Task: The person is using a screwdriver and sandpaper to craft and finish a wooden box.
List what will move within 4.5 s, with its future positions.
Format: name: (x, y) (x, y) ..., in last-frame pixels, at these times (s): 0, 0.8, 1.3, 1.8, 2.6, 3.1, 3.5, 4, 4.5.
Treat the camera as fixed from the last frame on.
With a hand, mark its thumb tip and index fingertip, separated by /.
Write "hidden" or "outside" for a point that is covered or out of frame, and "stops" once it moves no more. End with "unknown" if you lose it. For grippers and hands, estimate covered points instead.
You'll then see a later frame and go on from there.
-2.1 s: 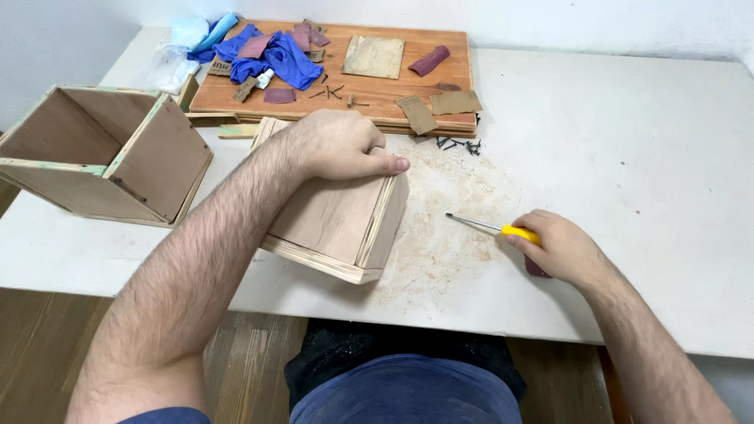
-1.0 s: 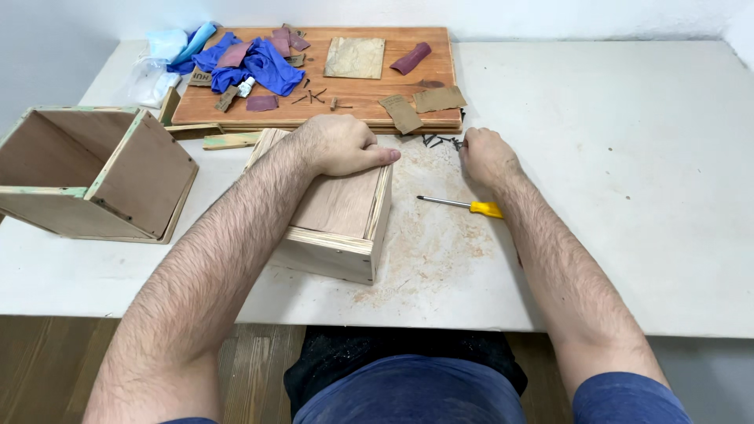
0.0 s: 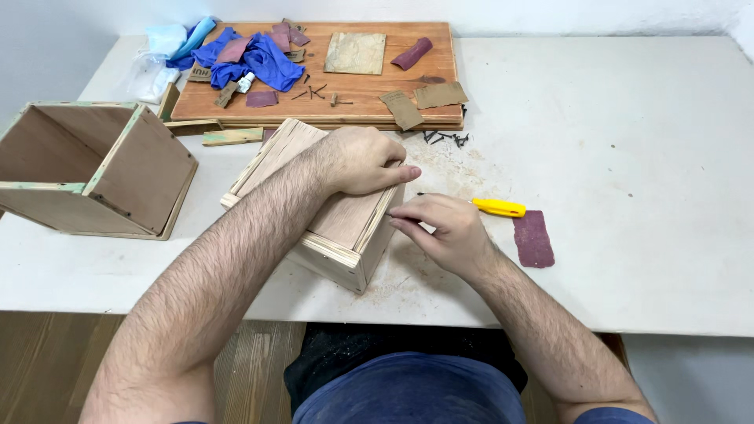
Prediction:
yellow-handled screwdriver: (475, 204) (475, 204) (475, 204) (475, 204) (475, 241) (470, 245) (468, 251) stops
left hand: (417, 171)/(391, 172) (429, 170)/(396, 172) (433, 183)/(393, 172) (432, 173)/(394, 173) (426, 167)/(393, 174) stops
right hand: (392, 217)/(387, 214) (397, 223)/(395, 219) (393, 224)/(395, 216) (419, 208)/(420, 199) (492, 249)/(493, 232) (496, 238)/(484, 236) (490, 251)/(490, 244) (494, 263)/(494, 252) (492, 258)/(502, 245)

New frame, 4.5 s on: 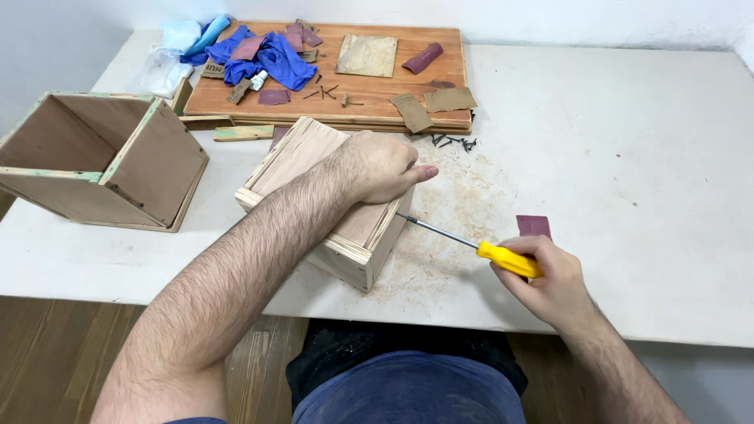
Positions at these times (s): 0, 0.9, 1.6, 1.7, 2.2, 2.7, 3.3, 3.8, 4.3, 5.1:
right hand: (499, 260)/(508, 247) (494, 265)/(495, 245) (495, 261)/(486, 251) (500, 257)/(481, 250) (493, 261)/(489, 245) (497, 260)/(494, 258) (499, 290)/(505, 248) (494, 274)/(491, 278) (509, 272)/(515, 241) (505, 270)/(503, 253)

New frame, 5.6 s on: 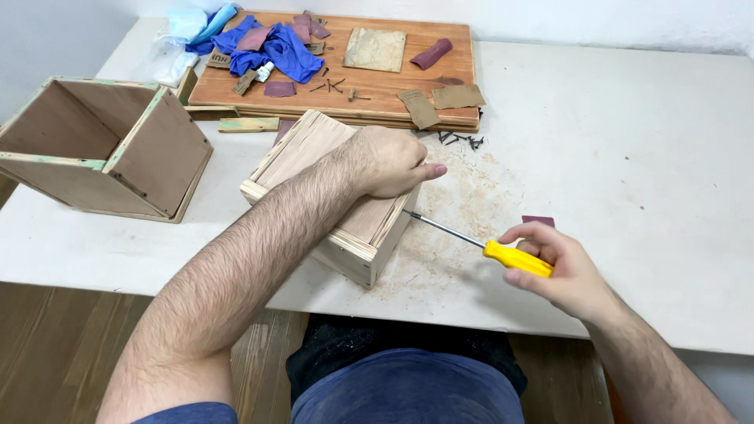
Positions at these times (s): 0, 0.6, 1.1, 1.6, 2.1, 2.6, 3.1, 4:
right hand: (505, 276)/(503, 238) (498, 280)/(502, 241) (499, 270)/(489, 260) (504, 260)/(488, 267) (508, 258)/(488, 260) (503, 268)/(499, 247) (502, 262)/(512, 245) (506, 261)/(491, 263)

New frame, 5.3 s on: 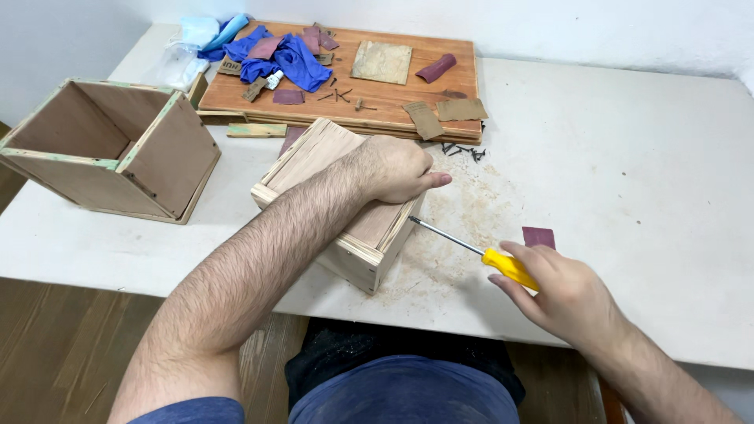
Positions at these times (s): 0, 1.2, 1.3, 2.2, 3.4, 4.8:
left hand: (449, 176)/(418, 178) (449, 176)/(418, 178) (450, 177)/(418, 179) (450, 175)/(419, 178) (449, 178)/(419, 179) (459, 239)/(409, 223)
right hand: (502, 277)/(502, 248) (505, 268)/(502, 243) (501, 265)/(504, 245) (498, 254)/(491, 273) (483, 262)/(495, 294) (502, 264)/(510, 254)

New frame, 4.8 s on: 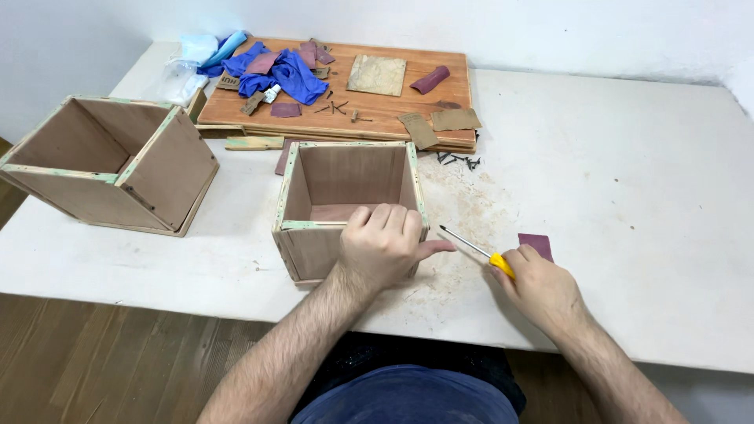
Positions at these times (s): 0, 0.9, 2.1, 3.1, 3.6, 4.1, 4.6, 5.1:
plywood box: (351, 210) (355, 208) (369, 204) (369, 201) (368, 198) stops
yellow-handled screwdriver: (490, 257) (476, 249) (497, 252) stops
left hand: (455, 247)/(406, 232) (309, 252)/(301, 233) (376, 257)/(355, 247) (366, 284)/(346, 221) (375, 279)/(351, 220) (376, 280)/(352, 222) (385, 285)/(351, 236) (407, 280)/(363, 243)
right hand: (500, 271)/(507, 261) (480, 259)/(492, 248) (424, 248)/(442, 207) (432, 230)/(437, 217) (430, 232)/(439, 209) (428, 234)/(438, 210) (429, 234)/(440, 208) (429, 235)/(445, 201)

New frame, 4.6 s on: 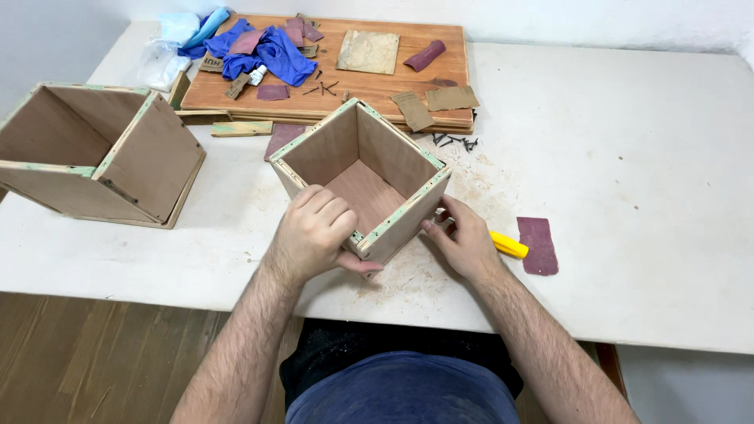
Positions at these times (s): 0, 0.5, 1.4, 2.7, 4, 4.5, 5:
plywood box: (360, 186) (355, 185) (362, 189) (324, 182) (346, 208) (340, 198) (339, 192)
left hand: (379, 279)/(343, 228) (402, 273)/(355, 235) (314, 229)/(306, 188) (341, 222)/(332, 209) (419, 205)/(375, 175) (425, 172)/(400, 147) (383, 274)/(375, 191)
right hand: (425, 223)/(437, 194) (425, 224)/(442, 187) (454, 212)/(447, 205) (444, 221)/(436, 215) (437, 226)/(430, 218) (434, 227)/(432, 219) (491, 147)/(484, 132)

